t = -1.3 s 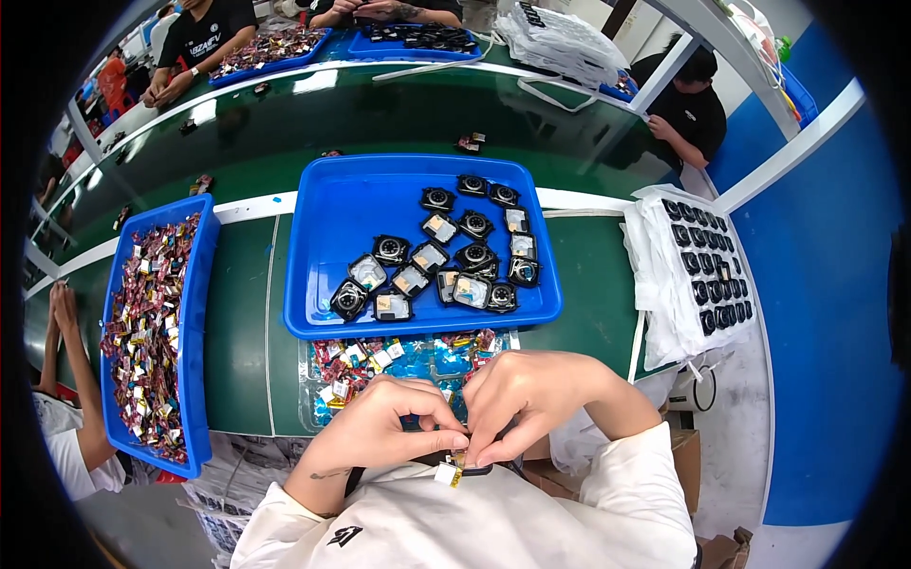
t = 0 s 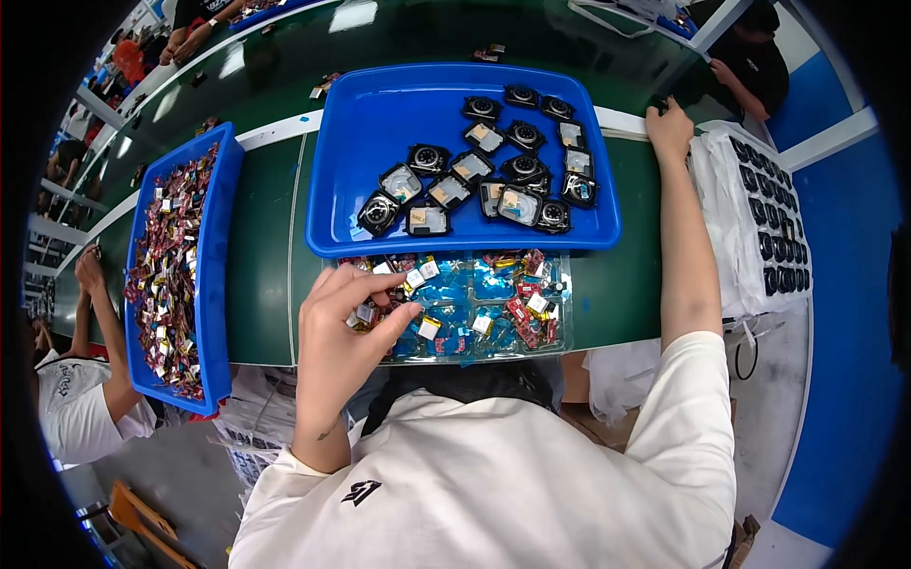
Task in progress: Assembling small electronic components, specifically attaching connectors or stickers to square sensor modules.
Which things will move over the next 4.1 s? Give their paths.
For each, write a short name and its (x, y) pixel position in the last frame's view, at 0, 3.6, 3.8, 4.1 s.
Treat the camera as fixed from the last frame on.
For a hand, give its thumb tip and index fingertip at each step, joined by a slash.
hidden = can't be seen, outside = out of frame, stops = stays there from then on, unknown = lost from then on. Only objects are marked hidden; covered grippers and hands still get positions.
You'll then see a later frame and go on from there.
black watch casing with circuit board attached: (663, 108) (600, 94) stops

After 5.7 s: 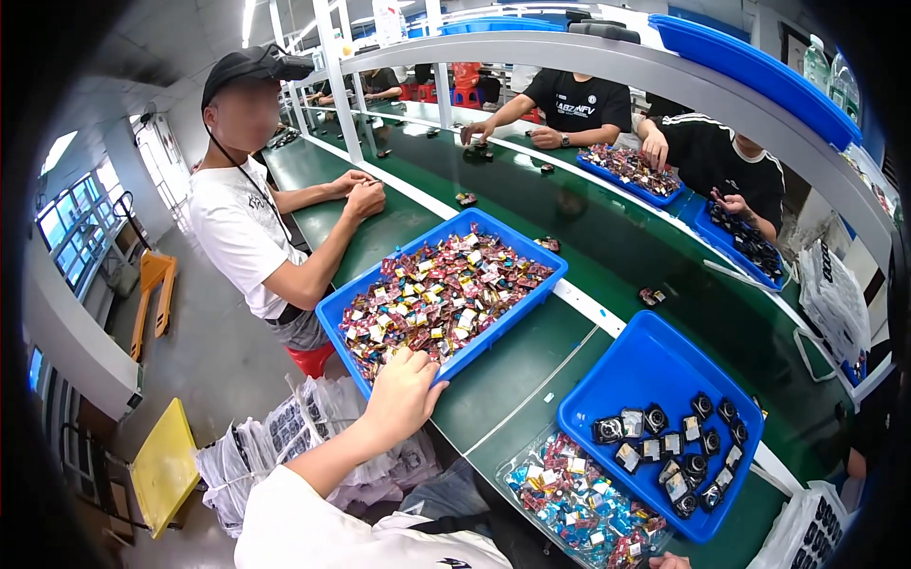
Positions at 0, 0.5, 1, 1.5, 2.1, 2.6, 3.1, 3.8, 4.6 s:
bunch of red circuit boards with batteries: hidden hidden (513, 279) (501, 275) (484, 257) (459, 227) (539, 291) (620, 506) (588, 492)
left hand: (441, 387)/(432, 375) (455, 386)/(459, 366) (495, 313)/(497, 269) (501, 311)/(514, 265) (483, 271)/(487, 256) (478, 239)/(476, 224) (555, 283)/(555, 257) (641, 504)/(651, 476) (570, 495)/(583, 477)
right hand: (671, 557)/(667, 557) (668, 553)/(666, 552) (672, 562)/(663, 561) (676, 557)/(667, 555) (675, 551)/(667, 552) (676, 546)/(668, 546) (650, 539)/(670, 532) (589, 511)/(656, 496) (572, 520)/(618, 479)

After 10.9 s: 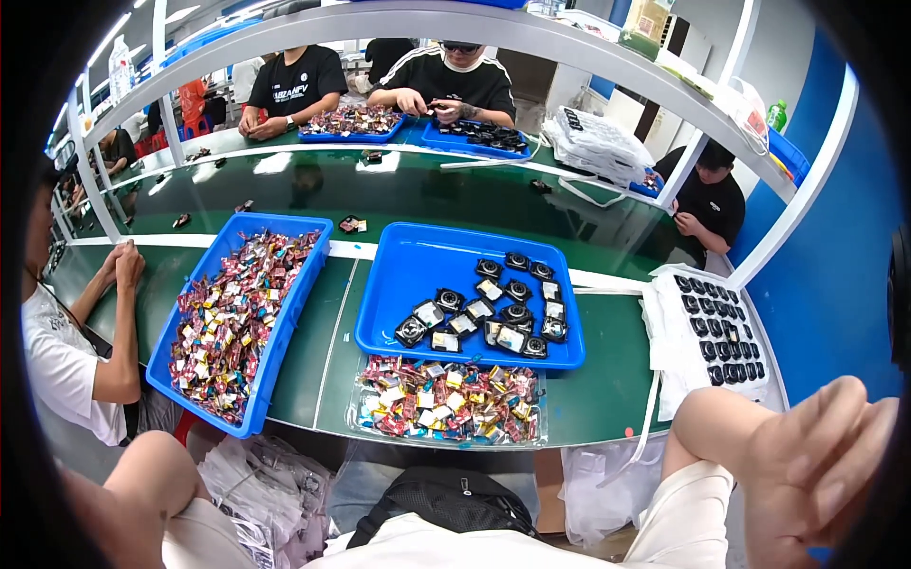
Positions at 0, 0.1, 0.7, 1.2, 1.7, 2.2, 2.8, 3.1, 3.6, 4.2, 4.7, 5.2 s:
red circuit board with battery: hidden hidden hidden hidden hidden hidden hidden hidden hidden (468, 380) (485, 395) (472, 402)
right hand: (786, 513)/(794, 497) (708, 510)/(716, 493) (533, 338)/(534, 325) (548, 332)/(549, 320) (502, 391)/(503, 374) (532, 382)/(532, 379) (524, 384)/(529, 377) (486, 374)/(489, 354) (471, 392)/(476, 371) (487, 381)/(483, 367) (501, 390)/(506, 385) (488, 399)/(492, 391)

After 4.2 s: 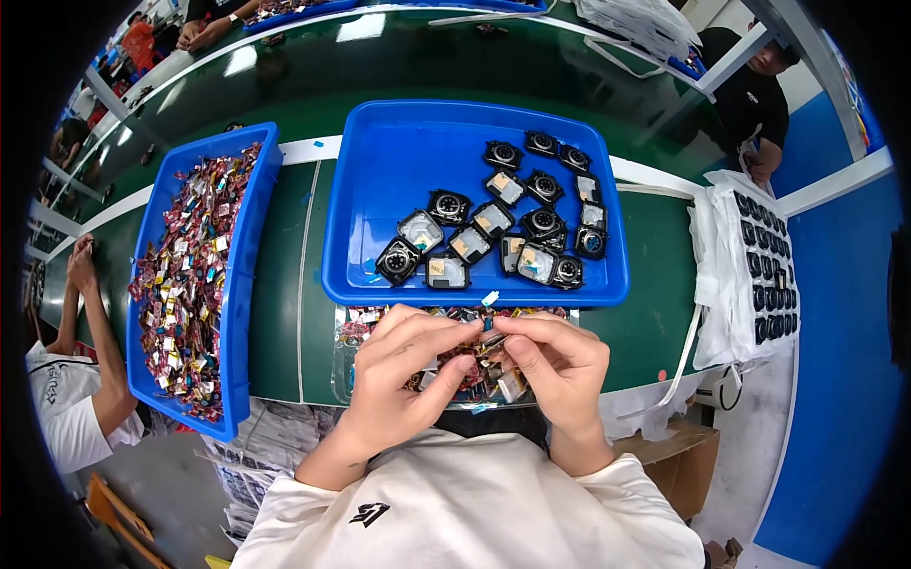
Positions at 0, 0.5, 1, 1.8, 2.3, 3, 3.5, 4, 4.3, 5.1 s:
red circuit board with battery: (481, 337) (505, 355) (487, 366) (481, 379) (477, 387) (465, 384) (439, 381) (455, 384) (462, 388) (435, 376)
left hand: (465, 358)/(473, 328) (495, 368)/(491, 351) (482, 373)/(481, 362) (467, 386)/(484, 371) (472, 401)/(475, 368) (449, 391)/(448, 376) (454, 389)/(432, 383) (460, 389)/(456, 374) (456, 389)/(456, 377) (445, 384)/(441, 375)
right hand: (507, 339)/(501, 319) (525, 347)/(530, 336) (508, 360)/(512, 348) (497, 375)/(504, 365) (489, 383)/(492, 368) (486, 386)/(488, 378) (491, 372)/(488, 356) (484, 378)/(490, 363) (493, 395)/(487, 387) (544, 265)/(533, 229)

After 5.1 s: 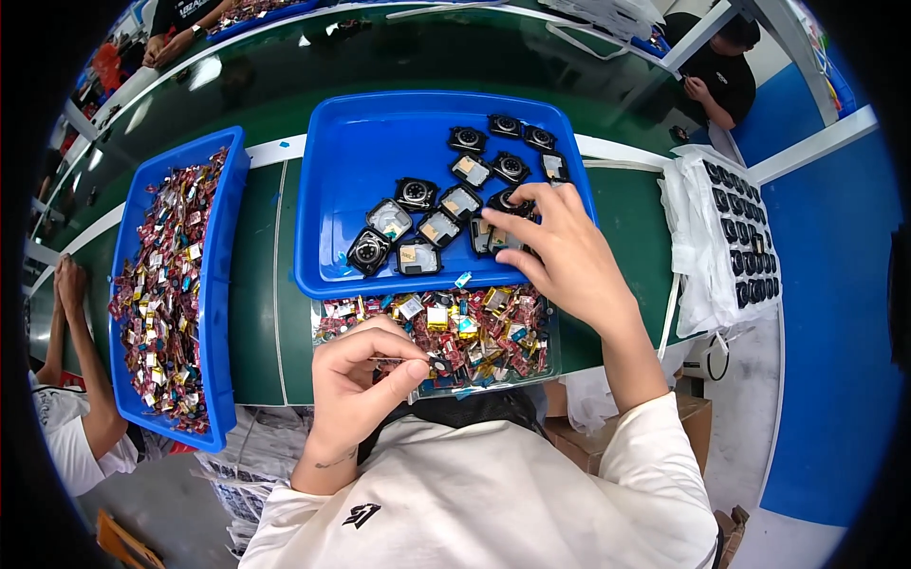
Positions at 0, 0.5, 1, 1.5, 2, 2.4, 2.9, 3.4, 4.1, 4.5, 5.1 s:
black square watch casing: (507, 239) (556, 244) (496, 281) (488, 282) (514, 257) (473, 300) (470, 300) (474, 292) (493, 307) (489, 307) (355, 88)
red circuit board with battery: (416, 363) (416, 365) (477, 361) (467, 357) (426, 342) (448, 309) (446, 305) (446, 302) (466, 311) (470, 310) (367, 88)
left hand: (427, 369)/(422, 361) (426, 371)/(423, 362) (475, 355)/(475, 350) (473, 356)/(468, 349) (442, 338)/(438, 334) (444, 307)/(442, 303) (447, 304)/(445, 297) (448, 309)/(444, 289) (451, 326)/(445, 311) (473, 317)/(459, 291) (351, 77)/(333, 84)
right hand: (517, 244)/(502, 209) (570, 218)/(560, 203) (515, 273)/(522, 258) (503, 283)/(520, 268) (531, 256)/(541, 245) (478, 307)/(483, 269) (476, 296)/(481, 273) (482, 283)/(491, 257) (477, 309)/(507, 297) (487, 312)/(516, 307) (489, 286)/(497, 289)

